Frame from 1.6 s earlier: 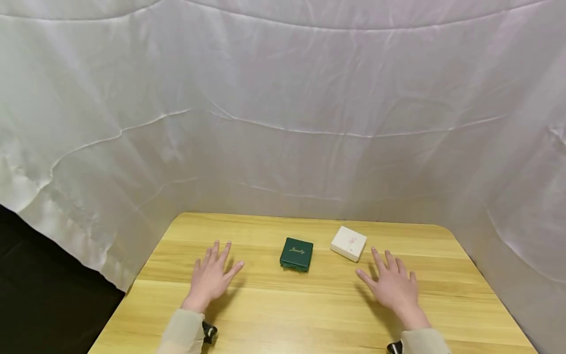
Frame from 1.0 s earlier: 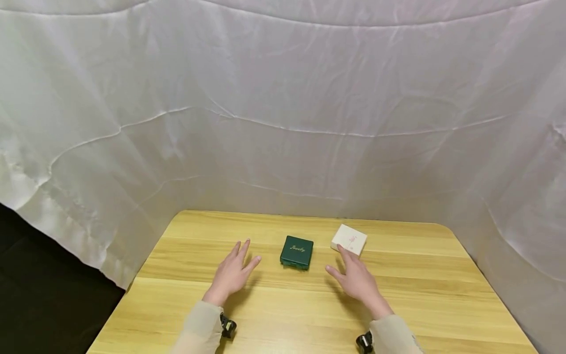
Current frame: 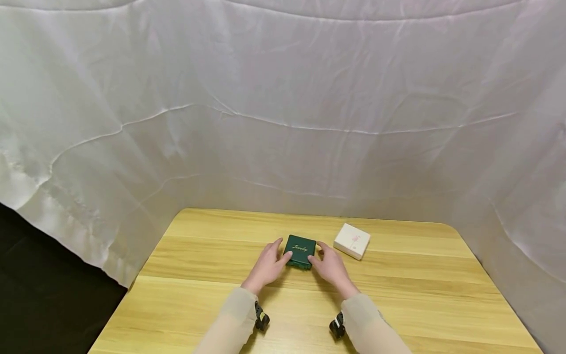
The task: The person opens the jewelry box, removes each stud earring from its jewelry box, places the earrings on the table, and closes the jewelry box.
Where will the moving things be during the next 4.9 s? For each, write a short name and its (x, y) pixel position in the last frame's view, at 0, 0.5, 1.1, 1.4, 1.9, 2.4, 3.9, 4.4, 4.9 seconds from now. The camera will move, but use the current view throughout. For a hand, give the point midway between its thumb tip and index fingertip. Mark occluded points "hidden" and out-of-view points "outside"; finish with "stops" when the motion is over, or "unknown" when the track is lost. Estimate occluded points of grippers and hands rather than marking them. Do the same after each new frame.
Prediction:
green jewelry box lid: (300, 250) (300, 250) (300, 253) (302, 260) (300, 271) (298, 285) (294, 295) stops
jewelry box base with black lining: (298, 266) (298, 266) (299, 271) (301, 279) (300, 291) (298, 306) (293, 318) stops
left hand: (288, 244) (291, 246) (294, 250) (293, 254) (289, 268) (287, 284) (284, 294) stops
right hand: (314, 248) (312, 249) (312, 252) (314, 257) (312, 270) (310, 284) (307, 292) (295, 295) (290, 298)

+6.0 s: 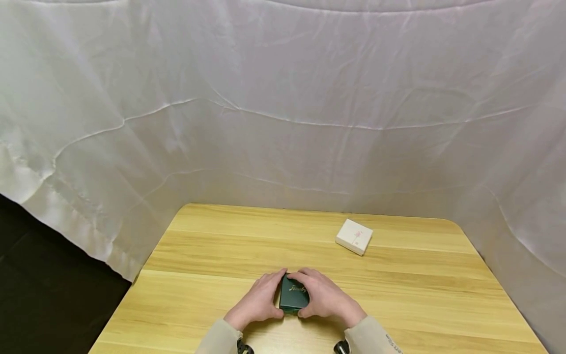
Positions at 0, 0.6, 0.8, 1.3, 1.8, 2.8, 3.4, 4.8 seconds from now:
green jewelry box lid: (296, 290) (296, 289) (296, 288) (295, 290) (295, 289) (298, 288) (310, 288) (361, 274)
jewelry box base with black lining: (293, 313) (292, 311) (291, 311) (291, 312) (291, 312) (293, 311) (291, 298) (296, 296)
right hand: (294, 295) (294, 294) (293, 293) (293, 294) (294, 295) (297, 292) (310, 292) (362, 275)

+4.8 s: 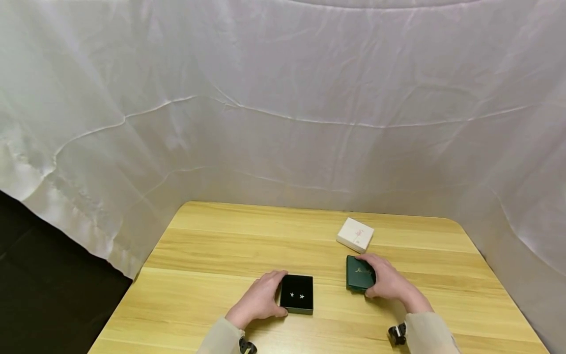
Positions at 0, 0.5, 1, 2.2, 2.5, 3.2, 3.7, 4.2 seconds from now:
right hand: (363, 274) (359, 271) (355, 273) (305, 294) (304, 296) (303, 297) stops

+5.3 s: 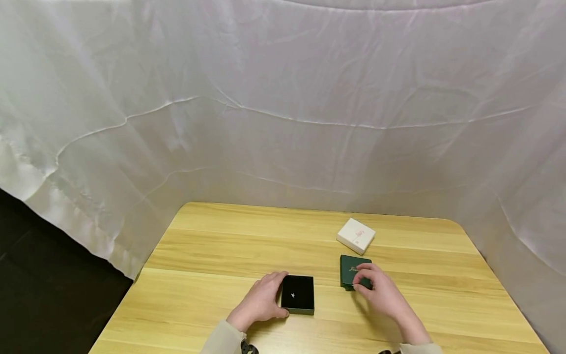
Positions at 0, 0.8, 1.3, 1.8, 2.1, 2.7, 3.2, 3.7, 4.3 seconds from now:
silver star stud earring: (354, 286) (393, 297) (401, 300) stops
right hand: (355, 285) (397, 298) (405, 299) (406, 301) (406, 300) (397, 282) (339, 283) (305, 291) (295, 294)

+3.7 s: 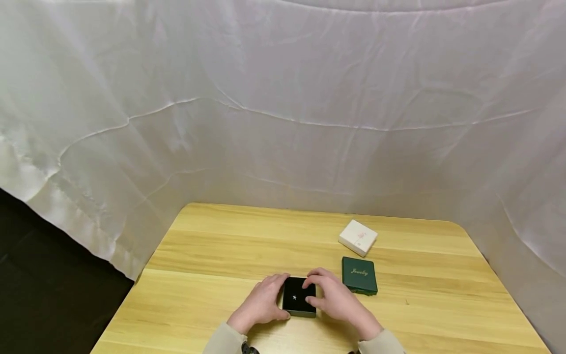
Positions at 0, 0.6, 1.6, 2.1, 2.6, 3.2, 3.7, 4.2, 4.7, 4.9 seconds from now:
silver star stud earring: (294, 297) (294, 297) (295, 297) (295, 299) (295, 299) (297, 300) (297, 299) (297, 301) (300, 302) (306, 298)
right hand: (307, 293) (297, 296) (296, 298) (297, 299) (297, 299) (300, 300) (299, 300) (300, 302) (302, 300) (309, 297)

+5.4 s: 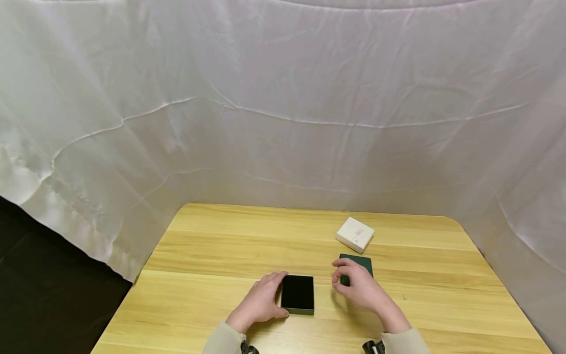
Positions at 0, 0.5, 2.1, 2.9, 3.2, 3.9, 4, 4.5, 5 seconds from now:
silver star stud earring: (333, 286) (374, 280) (410, 297) hidden hidden hidden hidden hidden hidden
right hand: (335, 285) (377, 279) (413, 297) (396, 282) (379, 274) (362, 272) stops

